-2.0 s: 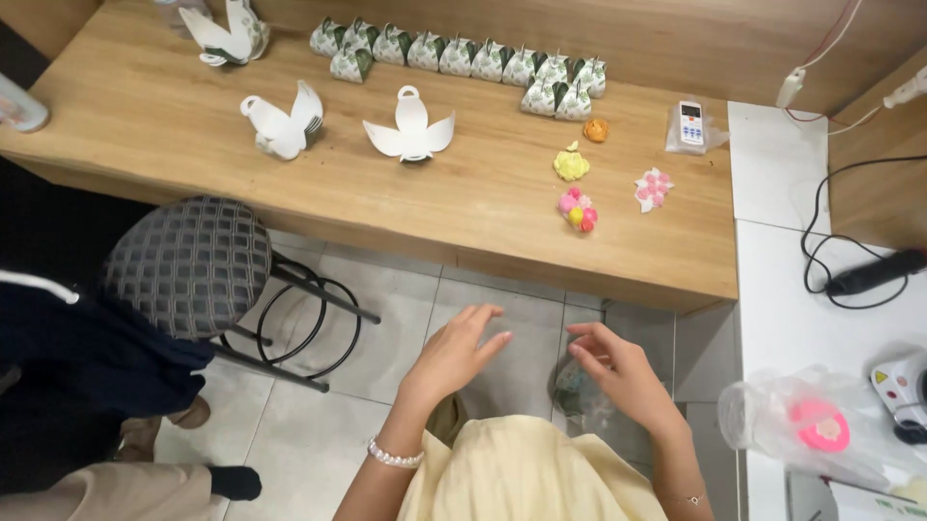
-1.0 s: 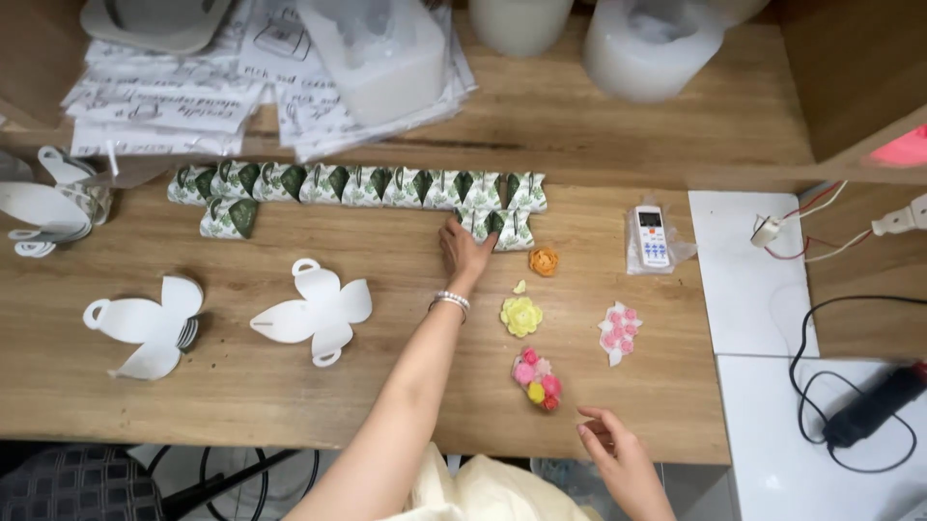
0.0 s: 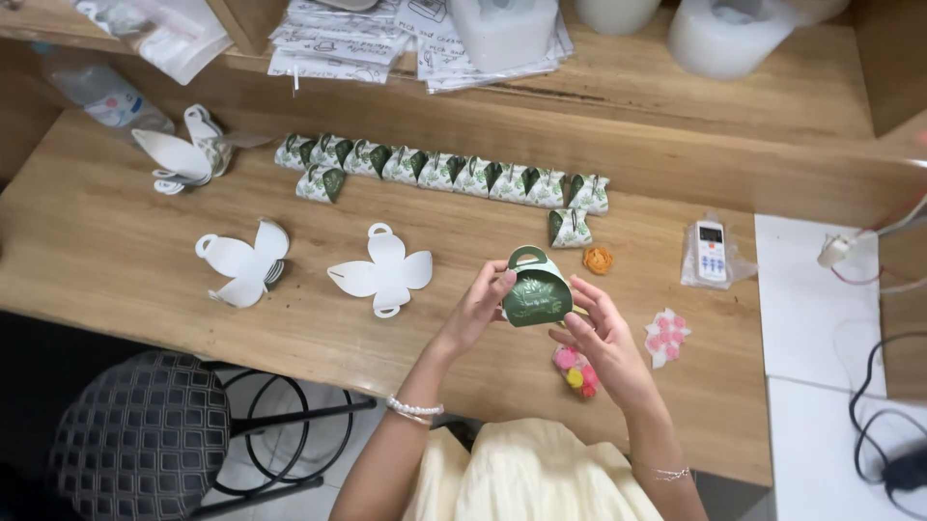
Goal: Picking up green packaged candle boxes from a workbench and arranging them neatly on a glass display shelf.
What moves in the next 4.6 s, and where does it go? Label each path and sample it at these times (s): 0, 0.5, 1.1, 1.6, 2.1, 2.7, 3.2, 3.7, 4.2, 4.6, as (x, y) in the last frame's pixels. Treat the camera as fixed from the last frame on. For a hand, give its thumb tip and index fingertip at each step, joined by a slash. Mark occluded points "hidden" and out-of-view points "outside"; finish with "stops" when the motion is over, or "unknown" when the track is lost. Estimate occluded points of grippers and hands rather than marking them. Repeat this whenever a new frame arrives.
green leaf-patterned candle box: (536, 291) (584, 466) outside hidden hidden hidden hidden hidden hidden hidden
left hand: (508, 272)/(520, 269) (546, 445)/(579, 405) outside outside unknown
right hand: (571, 315)/(569, 278) (592, 500)/(624, 461) outside unknown

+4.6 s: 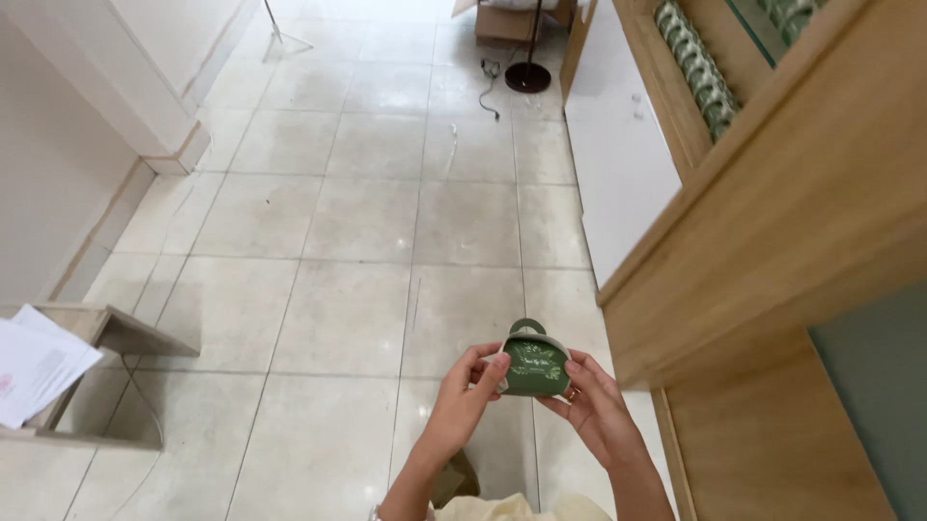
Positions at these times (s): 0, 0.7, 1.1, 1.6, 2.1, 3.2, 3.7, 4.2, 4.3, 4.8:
green leaf-patterned candle box: (533, 363) (547, 79) (552, 22) outside outside outside outside hidden hidden hidden
left hand: (502, 358)/(504, 348) (529, 67)/(529, 68) (538, 14)/(539, 18) outside outside outside outside outside outside outside
right hand: (576, 365)/(558, 353) (570, 77)/(562, 82) (572, 17)/(565, 24) outside outside outside unknown

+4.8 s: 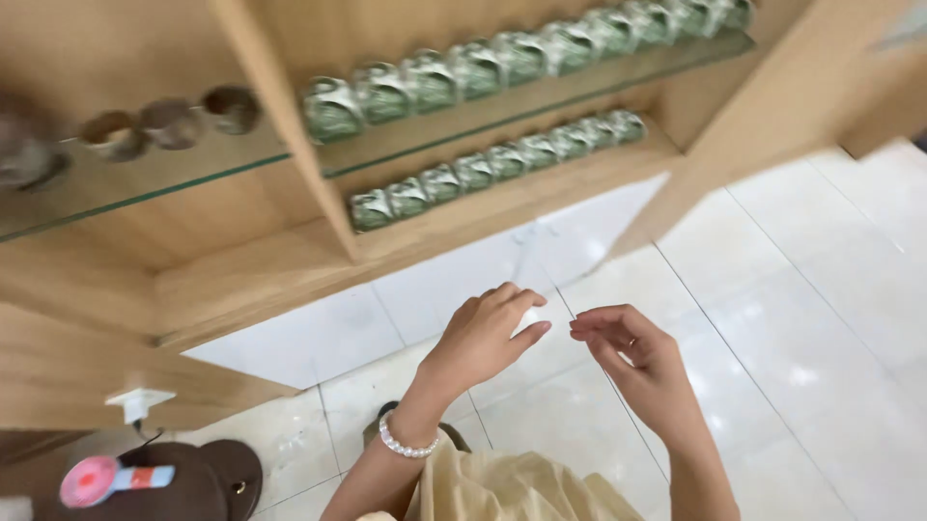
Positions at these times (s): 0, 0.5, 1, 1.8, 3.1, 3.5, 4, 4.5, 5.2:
left hand: (547, 325)/(539, 303) (651, 354)/(643, 337) (891, 214)/(884, 206) outside outside outside outside outside outside
right hand: (594, 338)/(582, 324) (749, 382)/(740, 372) outside/(923, 259) outside outside outside outside outside outside

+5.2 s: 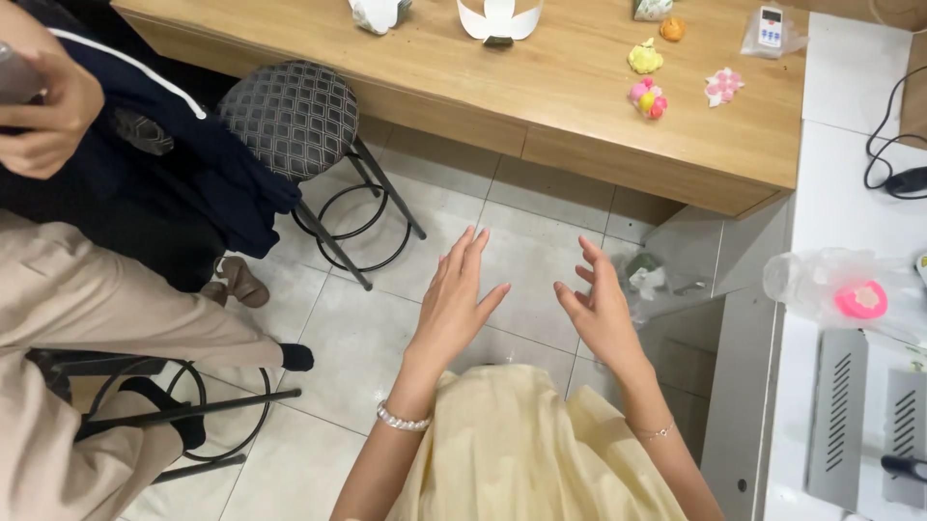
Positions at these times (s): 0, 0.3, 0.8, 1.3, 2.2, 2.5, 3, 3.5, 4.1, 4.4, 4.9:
green leaf-patterned candle box: (652, 9) (652, 9) (652, 9) (652, 9) (649, 20) (652, 13) (632, 12) outside (530, 21) (508, 32) (502, 98)
left hand: (506, 290)/(479, 233) (524, 190)/(504, 137) (532, 57)/(530, 9) (543, 18)/outside (549, 14)/(545, 7) (549, 15)/(544, 9) (543, 22)/(537, 12) outside (509, 12)/(506, 14) (485, 23)/(488, 27) (473, 96)/(481, 98)
right hand: (557, 287)/(583, 237) (565, 202)/(589, 163) (557, 84)/(578, 61) (628, 39)/(660, 28) (632, 45)/(670, 18) (627, 33)/(674, 19) (619, 28)/(657, 10) outside (555, 22)/(548, 22) (535, 25)/(526, 29) (530, 90)/(519, 92)

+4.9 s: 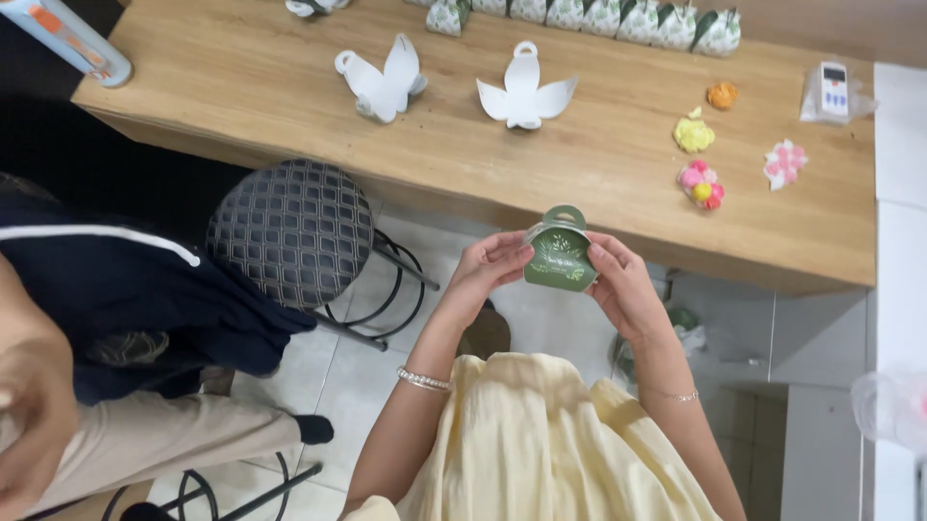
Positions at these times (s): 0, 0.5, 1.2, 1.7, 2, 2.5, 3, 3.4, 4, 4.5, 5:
green leaf-patterned candle box: (559, 252) (538, 377) (411, 498) outside outside (432, 498) (441, 500) (440, 504) (443, 508) outside outside
left hand: (527, 255)/(529, 239) (498, 356)/(512, 337) (385, 458)/(417, 434) (385, 475)/(417, 446) (388, 477)/(423, 452) (401, 460)/(437, 424) (407, 459)/(441, 428) (406, 465)/(441, 430) (410, 464)/(443, 431) outside outside
right hand: (595, 245)/(576, 235) (585, 385)/(569, 344) (463, 505)/(466, 454) outside/(467, 473) outside/(472, 474) (485, 509)/(483, 460) (490, 512)/(491, 461) (492, 512)/(493, 464) (495, 520)/(495, 472) outside outside

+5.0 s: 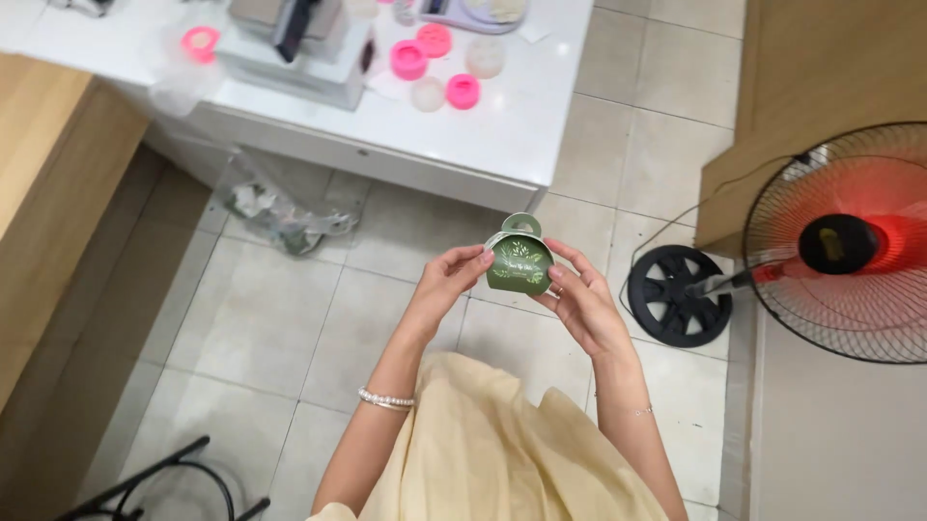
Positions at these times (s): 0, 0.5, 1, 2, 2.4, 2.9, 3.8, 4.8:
green leaf-patterned candle box: (519, 260) (671, 132) outside outside outside outside outside hidden
left hand: (485, 257)/(485, 250) (652, 111)/(634, 124) outside outside outside outside outside unknown
right hand: (554, 268)/(544, 241) (708, 142)/(692, 130) outside outside outside outside outside unknown

